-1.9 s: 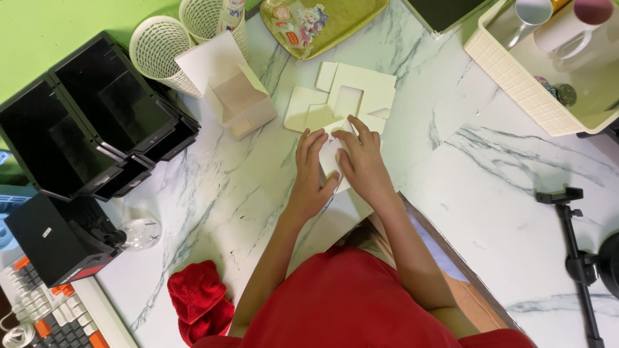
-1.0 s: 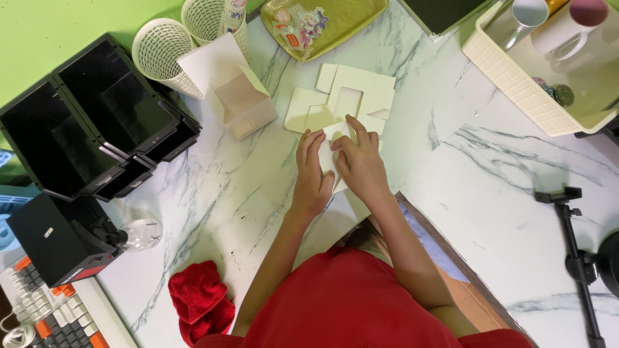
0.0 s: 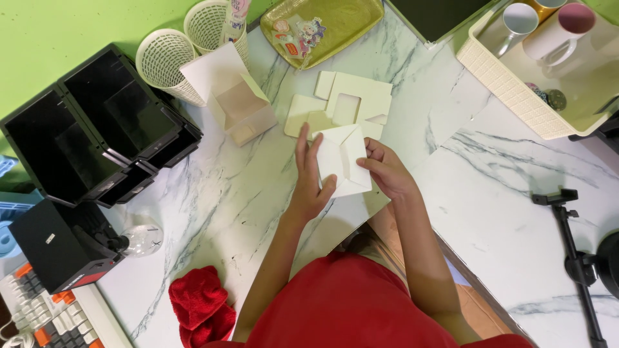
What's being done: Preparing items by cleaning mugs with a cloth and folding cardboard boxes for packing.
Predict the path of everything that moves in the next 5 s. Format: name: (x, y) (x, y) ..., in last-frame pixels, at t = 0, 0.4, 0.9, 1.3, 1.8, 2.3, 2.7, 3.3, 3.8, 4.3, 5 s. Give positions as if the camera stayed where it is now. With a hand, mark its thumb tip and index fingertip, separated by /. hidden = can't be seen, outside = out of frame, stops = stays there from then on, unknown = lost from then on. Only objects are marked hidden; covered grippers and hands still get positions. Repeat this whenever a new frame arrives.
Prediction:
white cardboard box: (342, 160) (336, 148) (298, 128) (259, 143) (252, 147) (246, 132) stops
white cardboard box: (344, 103) (344, 103) (344, 103) (344, 103) (344, 103) (344, 103) (359, 109) (396, 114) (414, 99) (423, 126) (431, 141)
left hand: (333, 175)/(320, 135) (336, 167)/(307, 131) (302, 175)/(269, 147) (267, 183)/(244, 169) (253, 176)/(227, 161) (288, 186)/(286, 179) (333, 155)/(318, 135) (342, 149)/(334, 129) (365, 152)/(357, 110) (359, 156)/(376, 123) (391, 194)/(397, 146)
right hand: (357, 160)/(350, 148) (349, 165)/(350, 148) (315, 172)/(304, 162) (287, 188)/(273, 185) (284, 189)/(270, 185) (311, 164)/(303, 149) (354, 161)/(358, 136) (353, 170)/(372, 144) (385, 148)/(386, 113) (428, 129)/(423, 121) (419, 136)/(410, 127)

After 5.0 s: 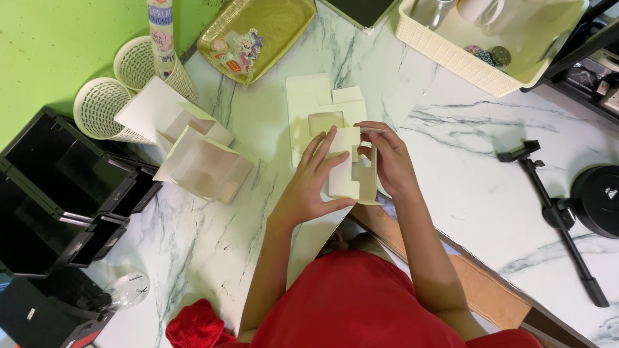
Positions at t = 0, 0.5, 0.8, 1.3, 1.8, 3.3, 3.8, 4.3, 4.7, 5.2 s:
white cardboard box: (352, 166) (355, 164) (348, 160) (348, 159) (344, 159) (343, 160) (344, 159) (331, 151) (327, 154) (286, 128)
left hand: (355, 202)/(349, 152) (357, 206)/(352, 176) (349, 192)/(346, 178) (346, 183)/(333, 187) (340, 184)/(345, 146) (347, 180)/(336, 137) (343, 178)/(332, 135) (334, 171)/(316, 129) (334, 178)/(313, 136) (296, 179)/(250, 142)
right hand: (372, 134)/(362, 125) (379, 131)/(367, 125) (375, 135)/(356, 128) (373, 161)/(357, 130) (360, 166)/(344, 137) (337, 159)/(344, 138) (337, 156)/(344, 136) (337, 143)/(362, 112) (330, 154)/(330, 133) (297, 174)/(298, 144)

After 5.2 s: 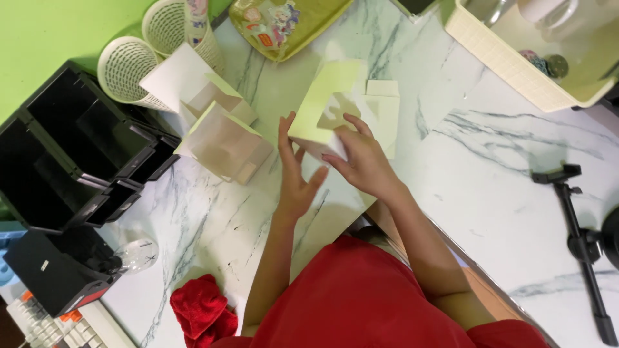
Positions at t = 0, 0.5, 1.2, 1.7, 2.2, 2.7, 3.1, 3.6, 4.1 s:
white cardboard box: (329, 111) (279, 90) (256, 68) (249, 73) stops
white cardboard box: (381, 114) (381, 114) (381, 114) (340, 92) (362, 78) (382, 109) (380, 122) (383, 125) (378, 121)
left hand: (327, 166)/(285, 119) (287, 135)/(262, 117) (307, 138)/(273, 120) (322, 143)/(297, 125) (343, 137)/(316, 98) (368, 199)/(351, 92) (370, 176)/(342, 90) (371, 185)/(369, 107) (370, 173)/(342, 93)
right hand: (326, 160)/(334, 129) (310, 164)/(305, 150) (284, 102)/(303, 65) (333, 149)/(331, 115) (349, 150)/(352, 103) (392, 105)/(385, 81) (391, 107)/(374, 96) (397, 102)/(374, 114) (392, 113)/(375, 125)

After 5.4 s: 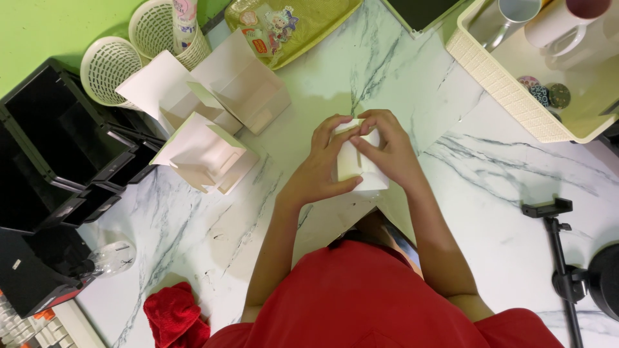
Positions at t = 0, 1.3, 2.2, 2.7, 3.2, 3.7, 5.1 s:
white cardboard box: (360, 157) (361, 156) (361, 152) (355, 148) (356, 147) (354, 144) (298, 132)
left hand: (360, 183)/(358, 131) (358, 181)/(357, 130) (355, 177)/(353, 128) (350, 174)/(344, 123) (349, 176)/(345, 123) (361, 183)/(333, 114) (304, 167)/(281, 144)
right hand: (357, 138)/(364, 132) (353, 144)/(361, 135) (355, 153)/(360, 115) (356, 154)/(379, 94) (356, 154)/(362, 105) (353, 141)/(360, 103) (319, 199)/(305, 190)

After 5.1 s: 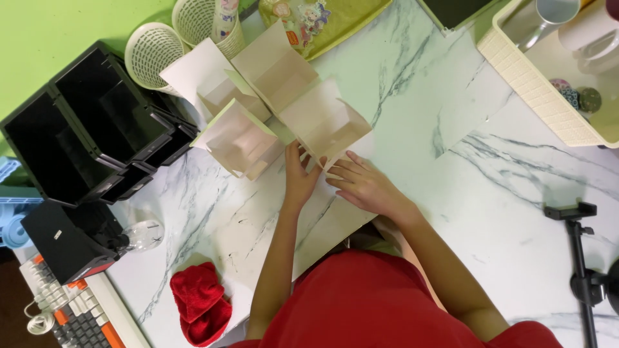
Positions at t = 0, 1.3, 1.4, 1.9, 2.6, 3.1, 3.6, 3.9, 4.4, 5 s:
white cardboard box: (324, 123) (328, 155) stops
red cloth: (200, 303) (200, 303) (200, 303) (204, 339) (320, 239) (490, 213) (549, 161) (540, 147) (535, 152) (554, 169)
silver mug: (546, 19) (546, 19) (546, 19) (546, 19) (546, 19) (546, 19) (546, 19) (546, 19) (568, 30) (557, 132)
left hand: (327, 159)/(305, 135) (263, 267)/(253, 259) (248, 283)/(238, 276) (209, 312)/(211, 313) (294, 221)/(304, 218) (478, 174)/(484, 182) (562, 84)/(565, 76) (535, 61)/(520, 54) (567, 27)/(552, 39) (545, 137)/(547, 147)
right hand: (342, 191)/(329, 181) (303, 215)/(294, 215) (290, 233)/(281, 235) (230, 326)/(199, 314) (324, 207)/(337, 214) (525, 186)/(526, 203) outside (579, 142)/(605, 109) (578, 135)/(585, 120) (585, 147)/outside

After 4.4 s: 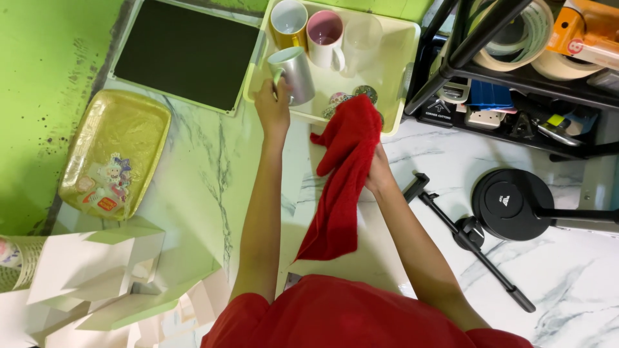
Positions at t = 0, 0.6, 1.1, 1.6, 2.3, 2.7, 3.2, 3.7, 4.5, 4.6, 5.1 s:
red cloth: (343, 169) (357, 181) (349, 188) (361, 203) (380, 191) (358, 225) (349, 251) (341, 227) (327, 193) (321, 182) (318, 168)
silver mug: (292, 75) (335, 158) (334, 160) (331, 209) (342, 206) (334, 214) (339, 206) (333, 203) (296, 151) (286, 145) (245, 117)
left hand: (283, 80)/(284, 90) (318, 180)/(328, 183) (318, 174)/(304, 152) (315, 224)/(327, 178) (357, 245)/(337, 194) (348, 239)/(335, 198) (332, 219)/(353, 206) (333, 224)/(347, 198) (300, 162)/(288, 140) (297, 152)/(276, 133) (273, 123)/(218, 111)
right hand: (358, 140)/(357, 122) (361, 153)/(367, 112) (355, 175)/(360, 150) (351, 187)/(334, 171) (390, 175)/(374, 168) (351, 257)/(344, 229) (342, 244)/(325, 214) (325, 218)/(319, 206) (301, 179)/(297, 165) (298, 158)/(297, 142) (306, 134)/(309, 122)

